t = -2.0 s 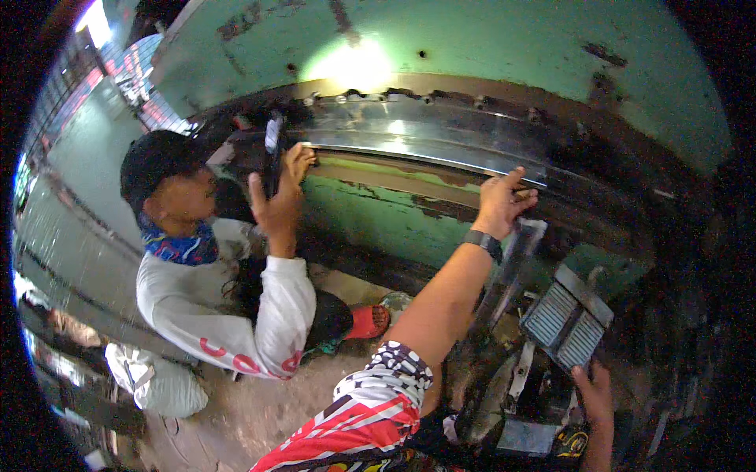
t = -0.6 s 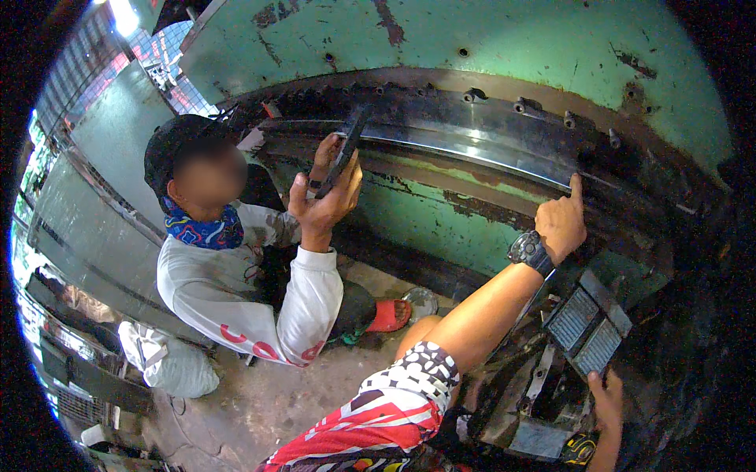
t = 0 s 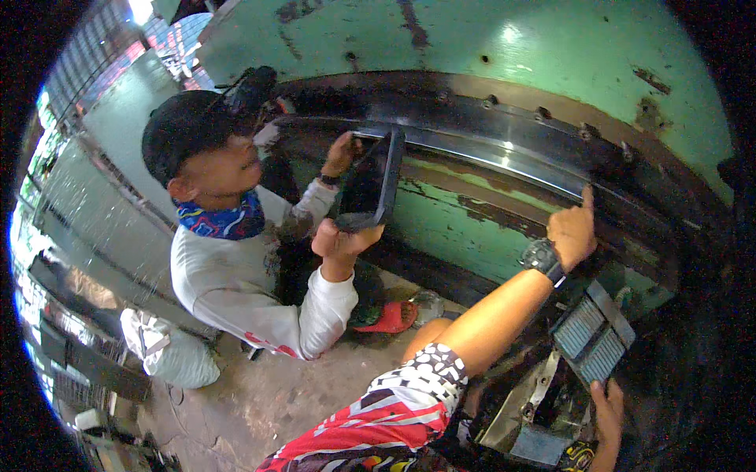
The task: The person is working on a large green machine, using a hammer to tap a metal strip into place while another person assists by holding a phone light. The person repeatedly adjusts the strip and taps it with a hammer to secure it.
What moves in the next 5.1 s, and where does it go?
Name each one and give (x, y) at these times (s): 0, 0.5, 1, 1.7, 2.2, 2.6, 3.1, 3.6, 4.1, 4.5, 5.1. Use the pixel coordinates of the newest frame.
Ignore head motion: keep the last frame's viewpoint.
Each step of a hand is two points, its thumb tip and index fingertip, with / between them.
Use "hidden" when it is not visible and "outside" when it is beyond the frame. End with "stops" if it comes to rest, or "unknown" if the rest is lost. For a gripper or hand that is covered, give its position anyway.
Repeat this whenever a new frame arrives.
long shiny metal strip: (487, 155) (534, 176) (465, 155) (467, 146) stops
left hand: (582, 235)/(580, 185) (568, 227)/(568, 178) (574, 230)/(574, 182) (573, 217)/(568, 168) (567, 212)/(565, 165) (572, 221)/(569, 174) (573, 222)/(569, 173) (572, 222)/(568, 172) (586, 252)/(587, 206) (569, 291)/(576, 261) (573, 303)/(578, 280)
right hand: (594, 384)/(606, 377) (580, 379)/(591, 374) (585, 380)/(598, 373) (602, 371)/(612, 362) (594, 367)/(610, 348) (592, 370)/(606, 352) (593, 371)/(606, 353) (596, 372)/(610, 359) (593, 371)/(608, 352) (590, 366)/(606, 348) (592, 368)/(608, 355)

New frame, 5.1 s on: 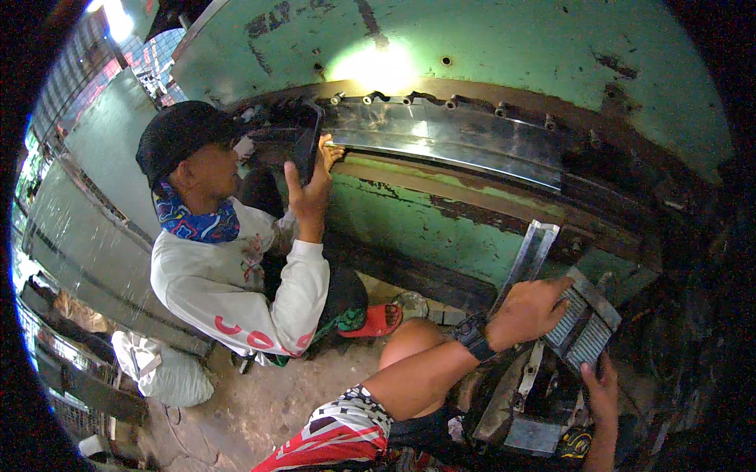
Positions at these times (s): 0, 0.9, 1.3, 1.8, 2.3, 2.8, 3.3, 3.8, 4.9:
left hand: (562, 305)/(566, 281) (562, 303)/(561, 292) (561, 306)/(560, 295) (562, 305)/(561, 293) (560, 305)/(560, 292) (550, 276)/(548, 253) (534, 220)/(517, 165) (530, 226)/(523, 170) (527, 230)/(521, 179)

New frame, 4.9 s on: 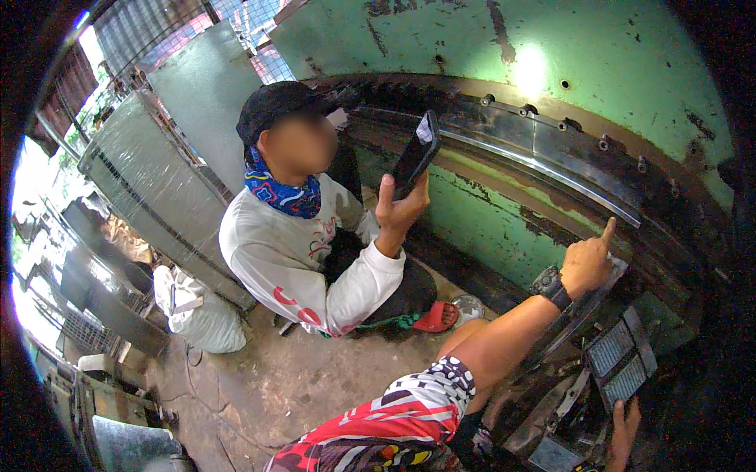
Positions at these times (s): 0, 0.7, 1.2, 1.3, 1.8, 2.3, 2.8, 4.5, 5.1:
left hand: (600, 265)/(606, 214) (602, 265)/(602, 216) (603, 270)/(605, 223) (604, 269)/(604, 223) (607, 251)/(596, 213) (601, 209)/(592, 197) (596, 205)/(592, 193) (604, 244)/(619, 206) (605, 242)/(615, 211)

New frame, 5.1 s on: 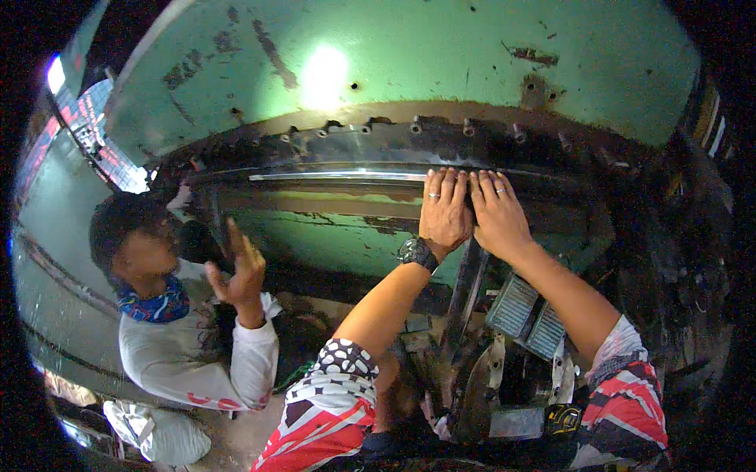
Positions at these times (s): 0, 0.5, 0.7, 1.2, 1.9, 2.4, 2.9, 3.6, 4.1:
long shiny metal strip: (366, 176) (351, 165) (362, 168) (327, 175) (327, 175) (327, 175) (346, 173) stops
wooden-handled hammer: hidden hidden hidden hidden (404, 291) (443, 188) (496, 150) (474, 174) (449, 148)
left hand: (464, 203)/(462, 170) (440, 218)/(438, 202) (391, 204)/(398, 200) (328, 223)/(326, 195) (388, 281)/(392, 249) (391, 196)/(364, 159) (406, 205)/(396, 162) (403, 209)/(396, 165) (398, 209)/(387, 163)
right hand: (478, 210)/(476, 175) (455, 141)/(464, 155) (452, 155)/(468, 172) (524, 322)/(539, 330) (507, 291)/(513, 286) (460, 249)/(471, 218) (498, 222)/(518, 178) (484, 238)/(500, 192) (459, 217)/(473, 170)

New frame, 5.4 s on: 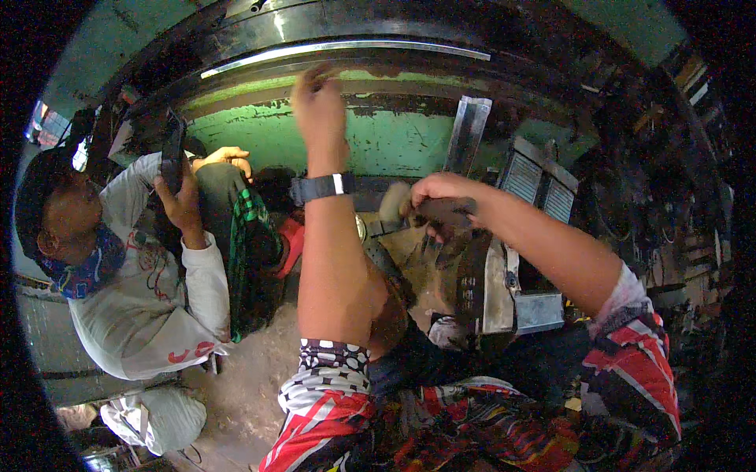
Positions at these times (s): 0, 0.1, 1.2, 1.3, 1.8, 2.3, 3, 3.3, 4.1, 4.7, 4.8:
wooden-handled hammer: (428, 215) (424, 224) hidden hidden hidden hidden (435, 284) (435, 284) (394, 275) (380, 190) (386, 150)
left hand: (335, 84)/(328, 72) (380, 89)/(376, 77) (450, 144)/(442, 126) (449, 137)/(440, 121) (431, 133)/(421, 120) (434, 132)/(425, 123) (408, 89)/(401, 80) (401, 93)/(396, 85) (373, 98)/(368, 91) (298, 132)/(297, 124) (302, 129)/(302, 123)
right hand: (407, 208)/(399, 214) (403, 210)/(399, 224) (575, 231)/(583, 224) (563, 241)/(569, 230) (548, 254)/(557, 230) (544, 261)/(553, 240) (554, 260)/(577, 230) (524, 274)/(536, 244) (383, 259)/(388, 257) (385, 253)/(373, 248) (369, 192)/(362, 191)

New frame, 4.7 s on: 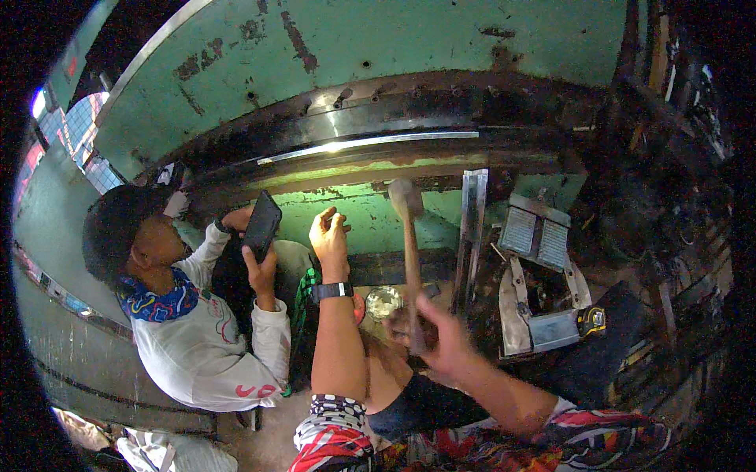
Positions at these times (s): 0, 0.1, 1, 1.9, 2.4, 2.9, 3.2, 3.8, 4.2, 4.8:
wooden-handled hammer: (411, 248) (411, 217) (443, 195) (442, 227) (425, 241) (461, 249) (478, 186) (471, 227) (467, 231) (471, 177)
left hand: (342, 212)/(340, 206) (345, 209)/(343, 204) (347, 192)/(337, 183) (343, 189)/(334, 180) (340, 191)/(328, 183) (338, 193)/(328, 184) (345, 187)/(334, 179) stops
right hand: (420, 296)/(411, 295) (403, 250)/(397, 252) (480, 203)/(489, 185) (479, 228)/(484, 210) (459, 230)/(465, 214) (493, 242)/(499, 224) (511, 197)/(522, 182) (507, 224)/(516, 207) (505, 221)/(513, 205) (501, 190)/(517, 180)

